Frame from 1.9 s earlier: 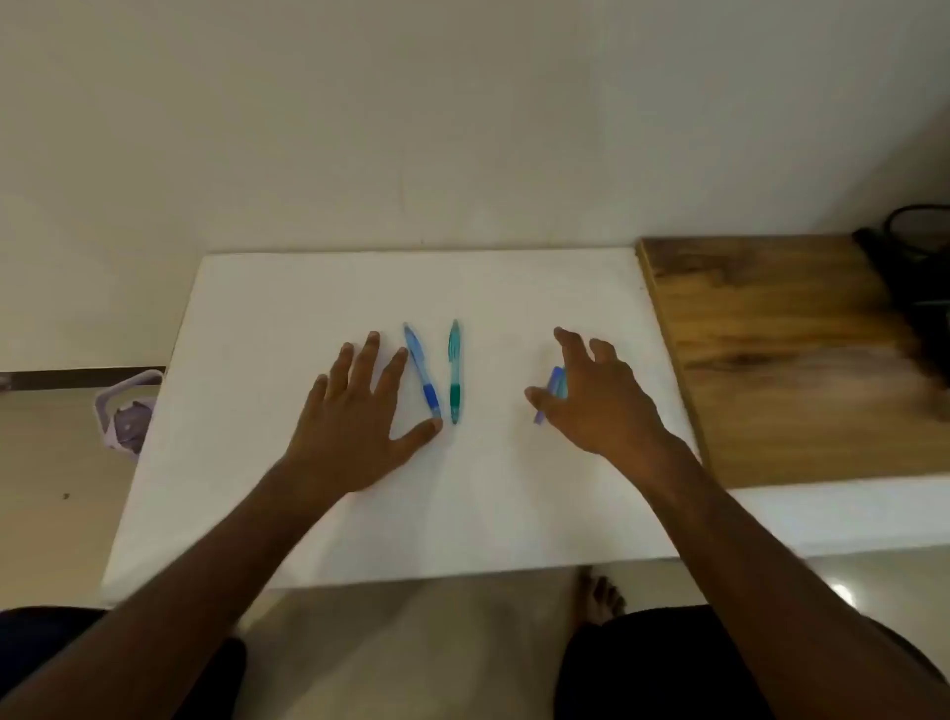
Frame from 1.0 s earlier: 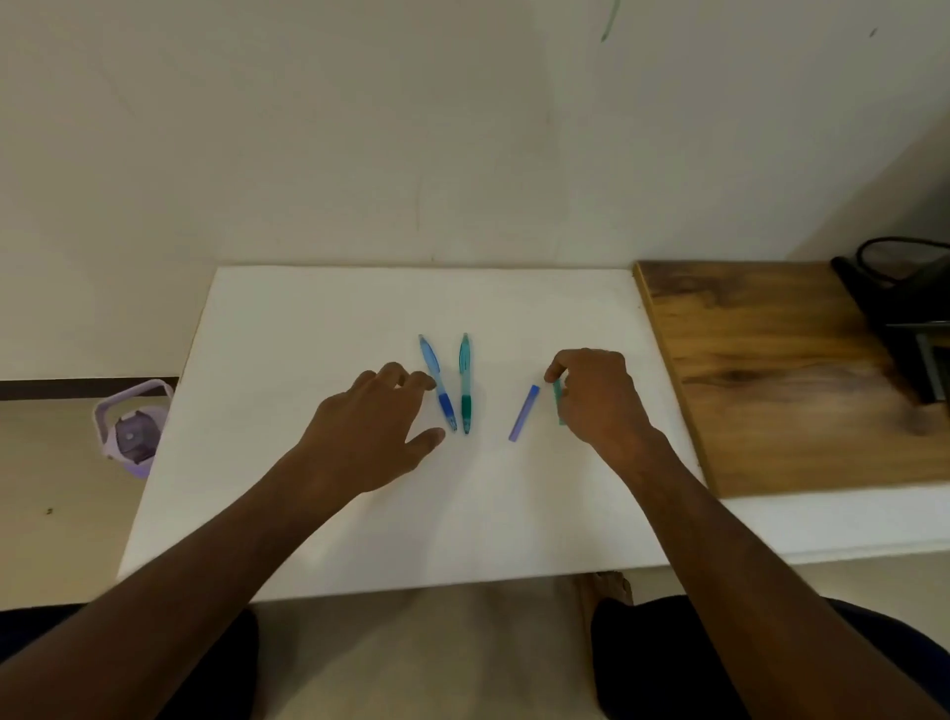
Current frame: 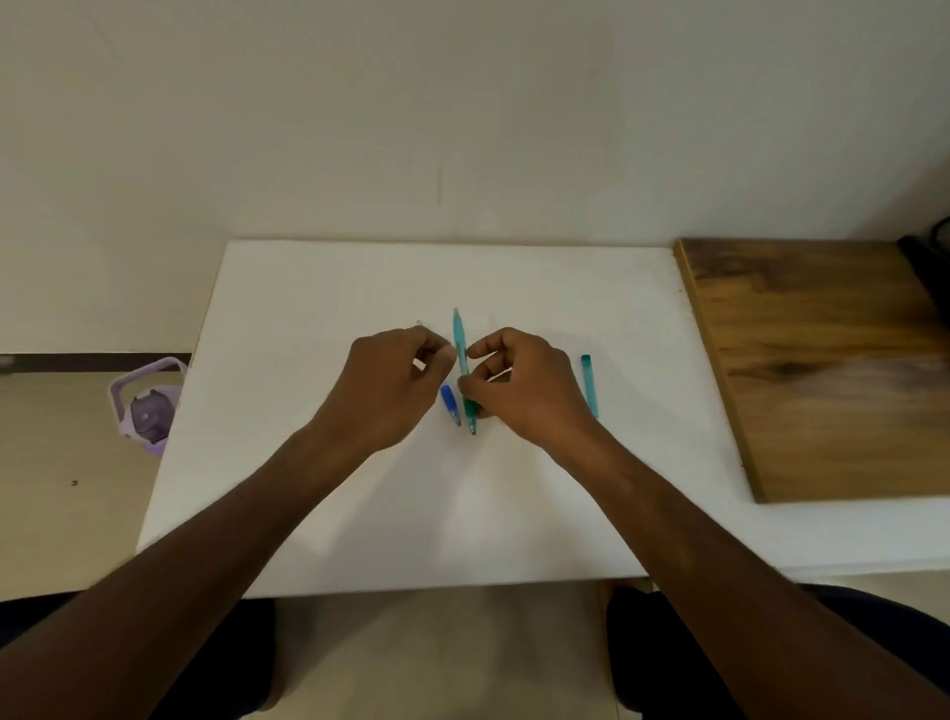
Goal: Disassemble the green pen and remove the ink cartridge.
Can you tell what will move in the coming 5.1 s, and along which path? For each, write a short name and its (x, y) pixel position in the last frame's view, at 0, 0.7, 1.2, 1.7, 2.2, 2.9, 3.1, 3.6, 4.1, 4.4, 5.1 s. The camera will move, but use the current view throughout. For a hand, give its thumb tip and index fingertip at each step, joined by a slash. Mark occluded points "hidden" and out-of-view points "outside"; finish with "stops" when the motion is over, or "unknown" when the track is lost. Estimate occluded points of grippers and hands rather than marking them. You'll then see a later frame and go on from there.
green mechanical pencil: (465, 371) (473, 439) (467, 443) (465, 447) (481, 450) (493, 479) (493, 487) (483, 481) stops
green lead case: (589, 386) (589, 386) (589, 386) (589, 386) (589, 386) (589, 386) (589, 386) (594, 391) (518, 399) (511, 415) (514, 434)
dark green lead case cap: hidden hidden hidden hidden hidden hidden hidden hidden (519, 360) (516, 375) (562, 387)
left hand: (446, 345)/(443, 348) (496, 401)/(497, 406) (496, 407)/(488, 404) (494, 412)/(486, 405) (506, 417)/(500, 408) (511, 447)/(491, 436) (511, 455)/(490, 441) (506, 448)/(481, 445) (517, 376)/(511, 367) (519, 390)/(511, 378) (524, 403)/(513, 387)
right hand: (455, 378)/(474, 356) (498, 364)/(496, 372) (512, 395)/(542, 409) (499, 385)/(501, 390) (517, 389)/(508, 386) (516, 432)/(552, 432) (569, 371)/(599, 382) (582, 379)/(602, 385) (520, 385)/(519, 386) (524, 366)/(523, 363) (599, 387)/(612, 388)

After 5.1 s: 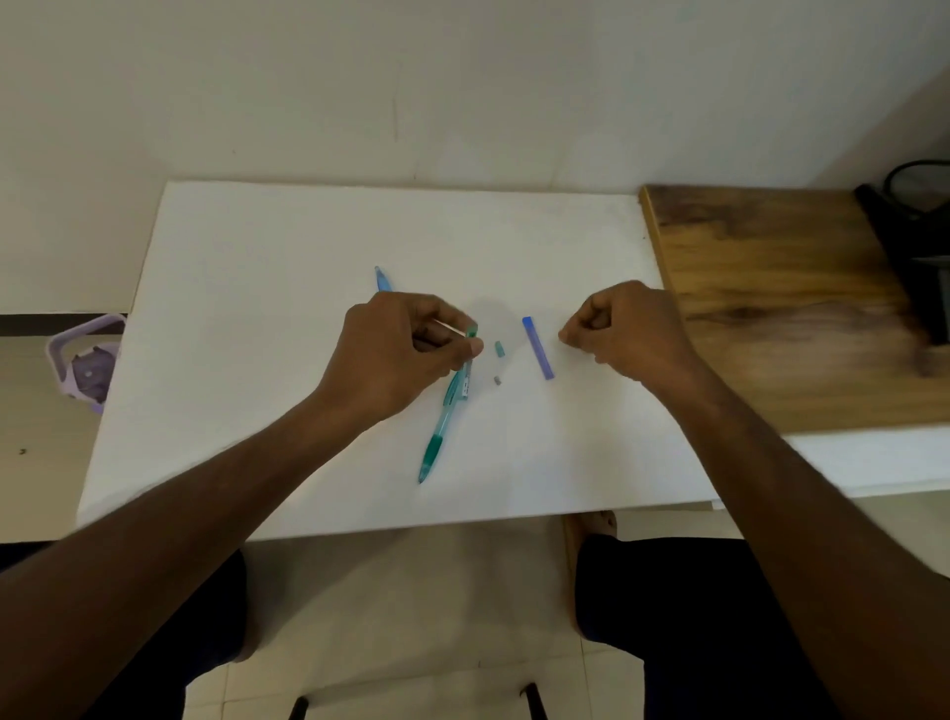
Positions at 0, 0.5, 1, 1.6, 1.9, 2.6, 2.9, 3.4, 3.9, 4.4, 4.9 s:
green lead case: (468, 367) (470, 354) (454, 323) (446, 336) (442, 337) (460, 338) (457, 330) (518, 278) (515, 286) (577, 291) (589, 336)
dark green lead case cap: (525, 327) (556, 334) stops
thin pencil lead: hidden hidden hidden hidden hidden hidden hidden (477, 272) (475, 281) (442, 264) (490, 324)
left hand: (482, 342)/(471, 328) (468, 324)/(455, 316) (347, 249)/(443, 270) (337, 246)/(469, 244) (344, 251)/(470, 249) (351, 254)/(471, 248) (334, 241)/(465, 242) (425, 274)/(437, 285) (456, 276)/(456, 284) (414, 249)/(407, 257) (474, 302)/(460, 309)
right hand: (560, 331)/(573, 332) (525, 284)/(531, 288) (455, 320)/(458, 307) (443, 341)/(451, 326) (444, 341)/(445, 327) (450, 344)/(454, 328) (451, 329)/(454, 318) (511, 274)/(513, 261) (506, 285)/(506, 271) (564, 282)/(573, 275) (582, 328)/(601, 328)

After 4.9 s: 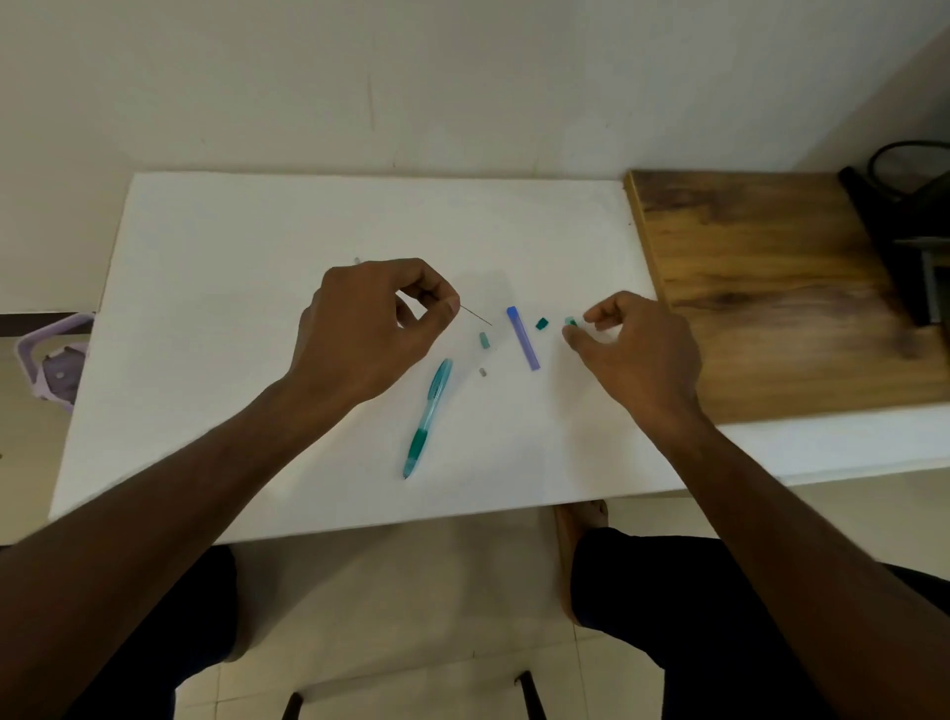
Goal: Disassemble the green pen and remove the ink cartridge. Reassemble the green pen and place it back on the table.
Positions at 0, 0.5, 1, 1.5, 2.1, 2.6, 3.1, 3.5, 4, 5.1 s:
green mechanical pencil: (427, 417) (427, 417) (427, 417) (450, 346) (460, 330) (458, 331) (435, 334) (434, 339) (444, 347) (457, 339)
small pencil eraser: (482, 373) (482, 373) (482, 373) (482, 373) (482, 373) (482, 373) (478, 373) (480, 342) (483, 295) (475, 323)
thin pencil lead: (473, 315) (468, 318) (503, 305) (495, 303) (488, 302) hidden hidden hidden hidden hidden
left hand: (456, 293)/(443, 300) (460, 304)/(448, 306) (471, 361)/(433, 353) (463, 347)/(448, 338) (471, 335)/(458, 317) (469, 333)/(459, 322) (447, 299)/(437, 290) (451, 302)/(441, 296) (464, 321)/(458, 312) (466, 344)/(459, 330)
right hand: (569, 318)/(588, 317) (481, 324)/(481, 324) (510, 299)/(506, 300) (507, 297)/(500, 302) (509, 290)/(503, 295) (487, 302)/(482, 303) (469, 376)/(478, 367) (481, 339)/(484, 341) (495, 295)/(489, 284) (484, 325)/(477, 318)

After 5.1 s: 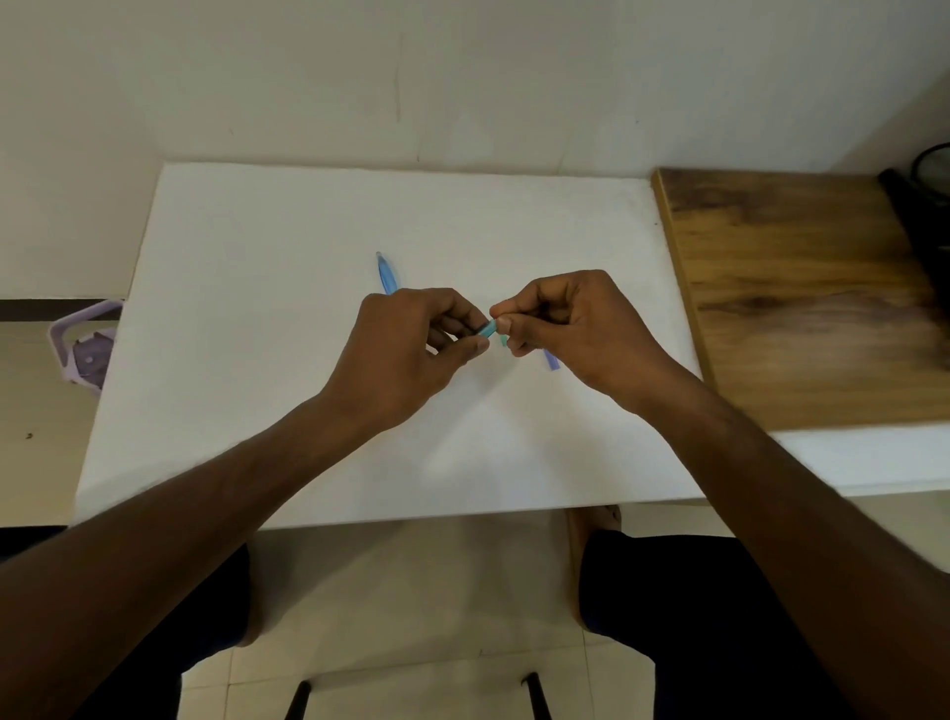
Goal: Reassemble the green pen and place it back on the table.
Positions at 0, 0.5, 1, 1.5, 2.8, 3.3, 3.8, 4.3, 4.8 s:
green mechanical pencil: (478, 336) (439, 360) (438, 360) (448, 364) (485, 359) stops
green lead case: (605, 342) (605, 342) (605, 342) (605, 342) (605, 342) (610, 339) (538, 312) (518, 311) (508, 306)
translucent green pencil cap: (505, 340) (494, 316) (484, 292) (485, 299) hidden hidden hidden hidden hidden
left hand: (486, 341)/(479, 327) (467, 325)/(452, 315) (470, 323)/(457, 315) (480, 327)/(469, 319) (497, 324)/(479, 317) (505, 311)/(480, 303) (535, 319)/(524, 300) (520, 321)/(507, 305) (512, 313)/(501, 298)
right hand: (504, 323)/(497, 315) (482, 321)/(490, 306) (494, 284)/(488, 288) (495, 292)/(488, 286) (588, 302)/(601, 294) (582, 329)/(603, 310) (527, 299)/(537, 289) (557, 315)/(574, 303) (539, 270)/(545, 258)

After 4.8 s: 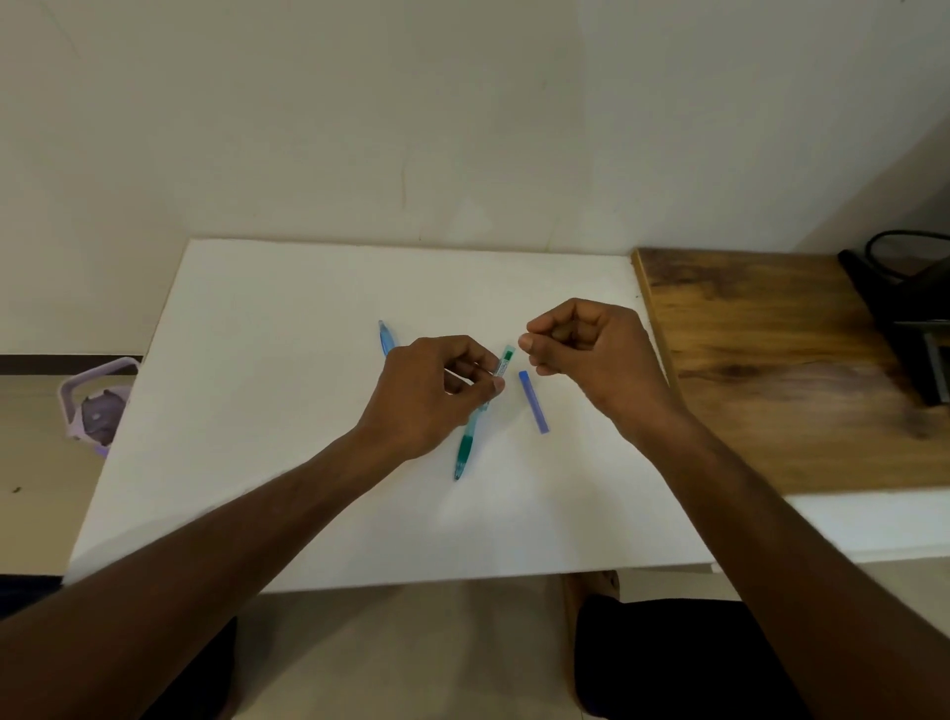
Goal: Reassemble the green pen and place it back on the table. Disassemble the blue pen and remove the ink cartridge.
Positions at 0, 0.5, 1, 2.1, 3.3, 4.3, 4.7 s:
blue mechanical pencil: (387, 340) (387, 340) (387, 340) (387, 340) hidden (352, 440) (360, 443)
green lead case: (497, 376) (498, 376) (504, 390) (567, 403) (517, 417) stops
dark green lead case cap: hidden (515, 351) (526, 376) (558, 373) hidden hidden hidden
left hand: (502, 380)/(492, 366) (497, 385)/(489, 372) (495, 389)/(496, 381) (415, 352)/(366, 350) (383, 358)/(401, 393) (400, 373)/(403, 392) (402, 375)/(404, 397)
right hand: (526, 342)/(532, 330) (521, 356)/(523, 345) (536, 381)/(535, 374) (559, 381)/(567, 372) (406, 351)/(408, 362) (413, 369)/(415, 374) (416, 370)/(415, 386)

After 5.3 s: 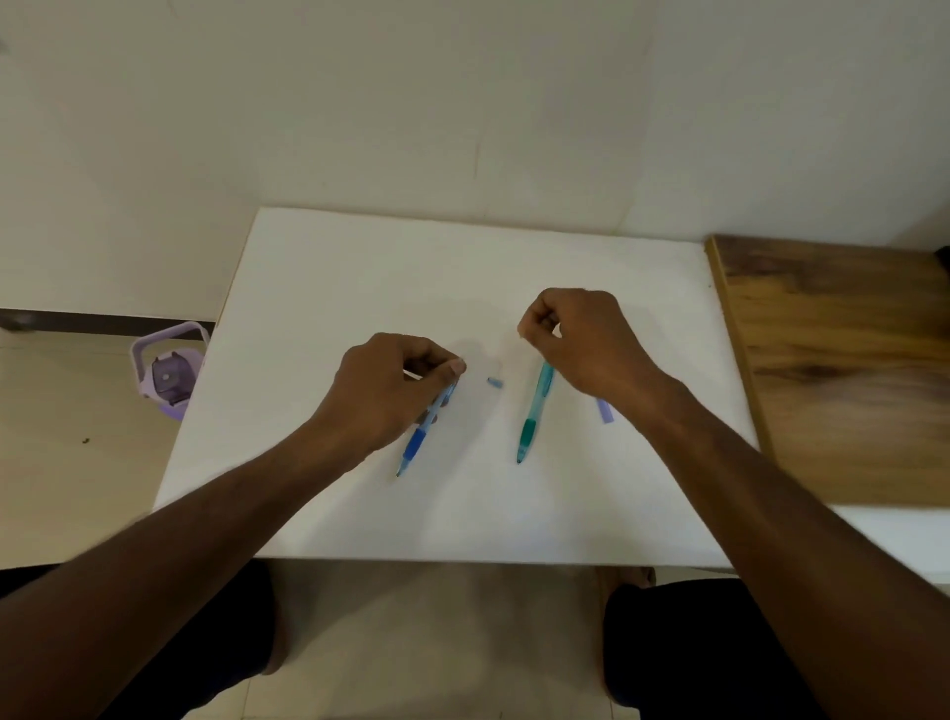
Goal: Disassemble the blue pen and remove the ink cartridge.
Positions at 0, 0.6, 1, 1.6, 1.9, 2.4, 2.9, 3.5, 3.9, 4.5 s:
blue mechanical pencil: (427, 422) (450, 437) stops
purple lead case: (604, 410) (604, 410) (602, 391) (485, 386) (485, 391) (502, 379) (491, 328) (491, 354) (492, 357) (541, 309)
small pencil eraser: (521, 331) (507, 365) stops
blue lead case cap: hidden hidden (582, 362) (501, 353) (520, 325) (578, 378) hidden hidden hidden hidden
left hand: (458, 359)/(457, 372) (460, 383)/(448, 380) (464, 378)/(446, 372) (502, 359)/(486, 352) (505, 366)/(491, 366) (500, 350)/(505, 341) (481, 314)/(477, 318) (361, 266)/(487, 260) (357, 261)/(486, 252) (457, 298)/(475, 310)
right hand: (527, 323)/(527, 332) (572, 349)/(598, 349) (575, 367)/(595, 362) (502, 342)/(499, 347) (521, 314)/(516, 324) (566, 366)/(584, 365) (485, 330)/(496, 320) (464, 361)/(471, 338) (468, 358)/(475, 336) (525, 306)/(529, 297)

